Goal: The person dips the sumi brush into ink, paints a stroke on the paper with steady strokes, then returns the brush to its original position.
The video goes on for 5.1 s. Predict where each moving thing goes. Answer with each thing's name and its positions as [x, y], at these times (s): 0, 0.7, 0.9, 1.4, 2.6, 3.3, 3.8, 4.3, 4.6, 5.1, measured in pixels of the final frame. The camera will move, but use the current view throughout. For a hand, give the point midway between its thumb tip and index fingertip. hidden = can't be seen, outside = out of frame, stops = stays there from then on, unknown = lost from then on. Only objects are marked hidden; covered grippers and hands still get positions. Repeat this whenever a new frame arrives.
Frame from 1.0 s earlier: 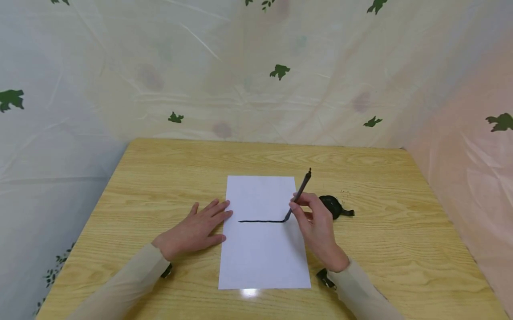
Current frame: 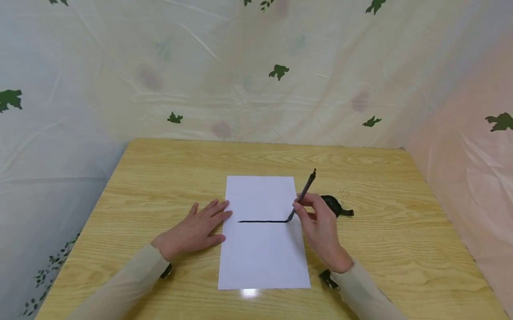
black sumi brush: [301, 196] [305, 195] [306, 195] [316, 193] [352, 195] [393, 195] [382, 205] [359, 227] [349, 234] [345, 238]
right hand: [296, 201] [299, 201] [300, 200] [308, 199] [339, 198] [376, 197] [369, 201] [358, 219] [354, 229] [352, 234]

